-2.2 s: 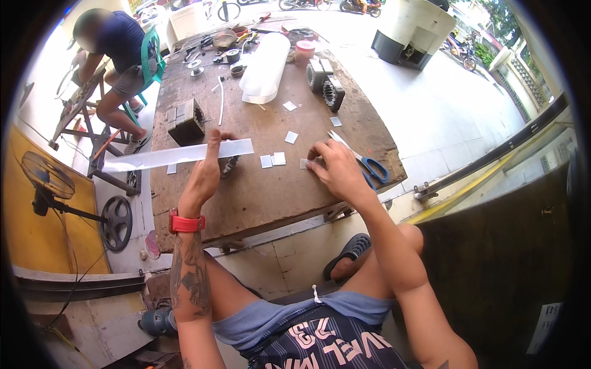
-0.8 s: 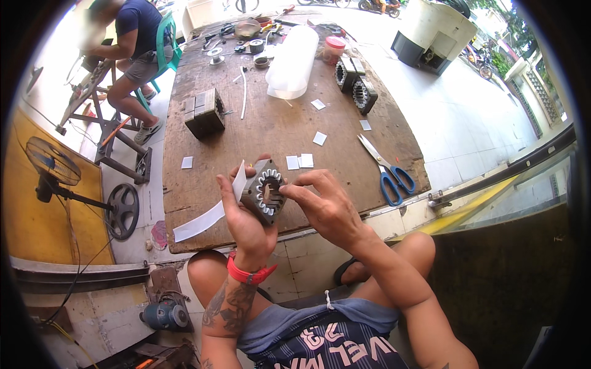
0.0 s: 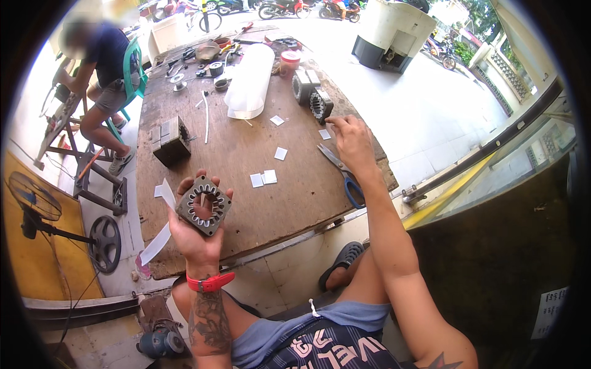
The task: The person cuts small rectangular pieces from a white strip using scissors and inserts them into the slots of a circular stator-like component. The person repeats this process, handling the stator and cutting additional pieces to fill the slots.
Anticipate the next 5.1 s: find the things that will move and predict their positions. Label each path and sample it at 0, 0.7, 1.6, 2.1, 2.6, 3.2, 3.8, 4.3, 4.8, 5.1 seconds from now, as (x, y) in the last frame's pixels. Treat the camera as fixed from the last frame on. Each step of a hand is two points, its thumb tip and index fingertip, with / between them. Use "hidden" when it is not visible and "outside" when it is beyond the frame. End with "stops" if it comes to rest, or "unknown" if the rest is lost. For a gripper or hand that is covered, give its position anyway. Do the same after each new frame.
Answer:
long white strip: (163, 235) (167, 238) (166, 233) (170, 223) (182, 225) (165, 225) (176, 220) (183, 223) (164, 219) (176, 213)
stator with white slot liners: (204, 206) (211, 209) (206, 205) (220, 202) (221, 206) (207, 201) (216, 200) (218, 202) (207, 199) (224, 193)
small white rectangular piece: (324, 134) (240, 208) hidden hidden hidden hidden hidden hidden hidden hidden
small white rectangular piece: (281, 153) (281, 153) (281, 153) (261, 176) (238, 211) hidden hidden hidden hidden hidden
small white rectangular piece: (265, 179) (265, 179) (265, 179) (265, 179) (265, 179) (262, 180) (239, 198) (234, 202) hidden hidden
left hand: (177, 199)/(187, 177) (170, 204)/(195, 175) (172, 201)/(190, 173) (176, 197)/(204, 170) (174, 205)/(201, 176) (168, 201)/(189, 173) (172, 200)/(199, 172) (172, 206)/(199, 175) (172, 199)/(190, 172) (179, 193)/(203, 170)
right hand: (330, 128)/(329, 123) (250, 213)/(242, 199) (264, 177)/(262, 160) (262, 182)/(260, 167) (249, 216)/(244, 205) (258, 195)/(257, 178) (248, 207)/(242, 189) (249, 213)/(239, 200) (274, 173)/(278, 160) (270, 168)/(271, 161)

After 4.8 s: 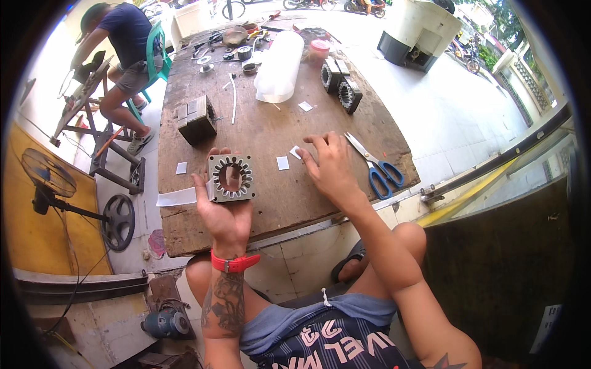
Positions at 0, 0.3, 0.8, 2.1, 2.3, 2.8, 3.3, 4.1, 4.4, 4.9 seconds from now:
long white strip: (185, 196) (198, 191) (204, 202) (191, 188) (180, 177) (211, 183) (205, 185) (180, 188) stops
stator with white slot liners: (231, 178) (249, 173) (253, 187) (239, 179) (241, 183) (258, 199) (255, 193) (300, 124) (316, 64) (318, 74)
small white rectangular piece: (283, 163) (283, 163) (283, 163) (288, 168) (294, 159) (277, 192) hidden hidden hidden hidden
small white rectangular piece: (296, 152) (296, 147) (275, 185) hidden hidden hidden hidden hidden hidden hidden
left hand: (195, 176)/(215, 150) (202, 171)/(229, 150) (198, 180)/(227, 170) (210, 158)/(239, 151) (198, 157)/(235, 151) (213, 160)/(256, 163) (206, 163)/(247, 162) (187, 164)/(211, 150) (186, 163)/(217, 155) (189, 161)/(218, 157)
right hand: (300, 157)/(304, 145) (296, 152)/(298, 146) (281, 191)/(280, 175) (292, 168)/(295, 160) (292, 164)/(292, 153) (282, 195)/(279, 183) (272, 203)/(268, 177) (300, 152)/(292, 101) (318, 81)/(309, 47) (311, 75)/(300, 45)

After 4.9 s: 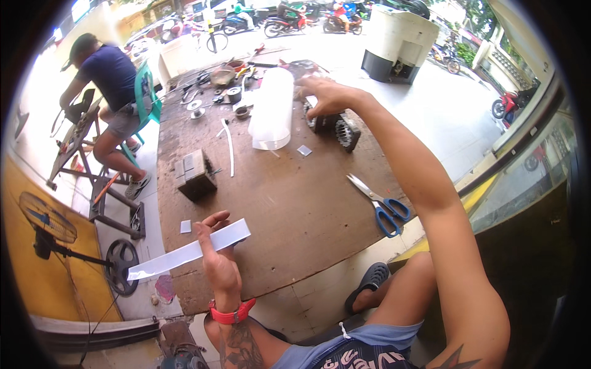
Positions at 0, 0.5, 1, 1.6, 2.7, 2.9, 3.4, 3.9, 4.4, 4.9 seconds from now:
long white strip: (189, 252) (182, 257) (177, 261) (163, 271) (161, 256) (163, 247) (168, 241) (183, 249) (194, 240) (201, 238)
bare stator with pale edge: (206, 173) (208, 168) (268, 214) (240, 162) stops
bare dark stator: (186, 179) (186, 179) (186, 179) (186, 179) (180, 209) (198, 227) (211, 230) (233, 223) (263, 216) (254, 218)
bare stator with grey edge: (195, 175) (195, 175) (195, 175) (196, 173) (214, 165) stops
left hand: (194, 223)/(223, 214) (180, 229)/(208, 216) (169, 236)/(199, 217) (149, 247)/(172, 226) (153, 233)/(166, 207) (169, 229)/(185, 199) (179, 225)/(201, 200) (201, 228)/(226, 202) (204, 222)/(231, 199) (206, 219)/(237, 201)
right hand: (306, 114)/(291, 83) (206, 191)/(206, 146) (270, 238)/(265, 187) (196, 200)/(192, 141) (199, 226)/(165, 190) (238, 244)/(199, 168) (303, 226)/(297, 202) (268, 253)/(258, 216) (267, 240)/(269, 190) (258, 242)/(262, 192)

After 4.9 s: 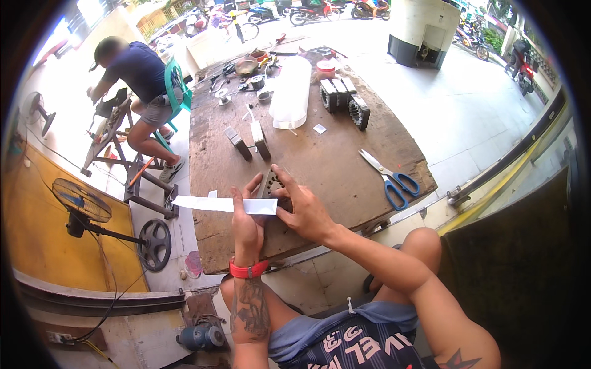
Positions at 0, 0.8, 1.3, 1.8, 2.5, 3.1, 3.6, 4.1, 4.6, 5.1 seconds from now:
long white strip: (224, 205) (183, 180) (211, 176) (263, 173) stops
bare stator with pale edge: (260, 140) (259, 136) (310, 168) (301, 176) (270, 191) (275, 185) stops
bare dark stator: (271, 186) (225, 162) stops
blue-handled scissors: (392, 177) (392, 177) (392, 177) (392, 177) (392, 177) (392, 177) (390, 177) (379, 182) (330, 248) (328, 251)
small white rectangular piece: (319, 128) (319, 128) (319, 128) (319, 128) (316, 147) (317, 211) (301, 206) (299, 205) (288, 203) (292, 205)
left hand: (229, 188)/(259, 174) (207, 162)/(222, 151) (220, 187)/(216, 187) (263, 175)/(274, 163) (274, 193)/(259, 177) (318, 224)/(306, 204) (299, 213)/(290, 191) (294, 207)/(297, 201) (283, 206)/(278, 196) unknown
right hand: (275, 210)/(278, 164) (253, 149)/(272, 122) (314, 171)/(314, 154) (317, 171)/(302, 165) (317, 151)/(322, 146) (324, 214)/(321, 206) (396, 196)/(398, 180) (379, 199)/(379, 170) (318, 264)/(326, 248) (315, 265)/(324, 250)

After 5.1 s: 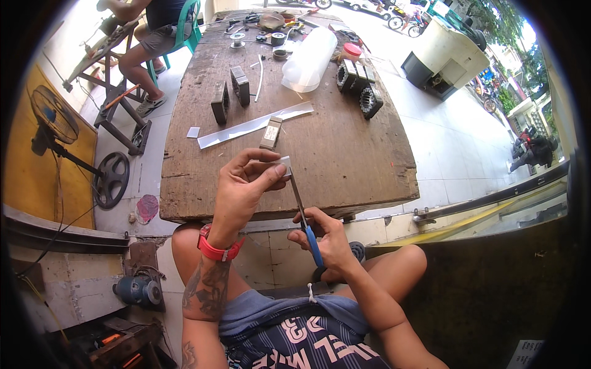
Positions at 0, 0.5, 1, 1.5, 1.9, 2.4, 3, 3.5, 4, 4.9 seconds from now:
bare stator with pale edge: (271, 136) (271, 136) (271, 136) (271, 136) (271, 136) (267, 162) (274, 169) (269, 162) (281, 138) (275, 135)
blue-handled scissors: (306, 224) (306, 225) (311, 222) (373, 156) (381, 156) (381, 156) (381, 156) (381, 156) (376, 158) (383, 166)
small white rectangular piece: (283, 164) (286, 167) (295, 174) (312, 177) (329, 170) (310, 173) (289, 169) hidden hidden hidden
right hand: (287, 236)/(297, 223) (286, 237)/(298, 224) (289, 231)/(299, 220) (358, 174)/(362, 159) (326, 174)/(328, 170) (306, 179)/(309, 166) (304, 184)/(297, 167) (291, 191)/(301, 164) (368, 170)/(375, 162) (384, 184)/(390, 168)

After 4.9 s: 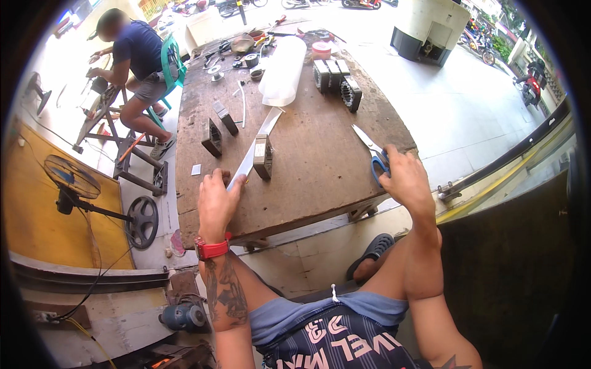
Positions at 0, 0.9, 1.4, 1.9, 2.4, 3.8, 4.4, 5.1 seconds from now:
long white strip: (253, 152) (235, 189) (228, 210) (229, 211) (231, 212) hidden (236, 214) (236, 214)
blue-handled scissors: (379, 155) (333, 205) (316, 232) (312, 228) stops
left hand: (236, 180)/(224, 175) (270, 177)/(270, 171) (264, 187)/(261, 177) unknown
right hand: (387, 172)/(389, 155) (319, 217)/(320, 208) (305, 246)/(313, 232) (299, 243)/(308, 230) (299, 242)/(308, 231) (297, 246)/(308, 233) (295, 240)/(306, 229) (297, 244)/(305, 230)

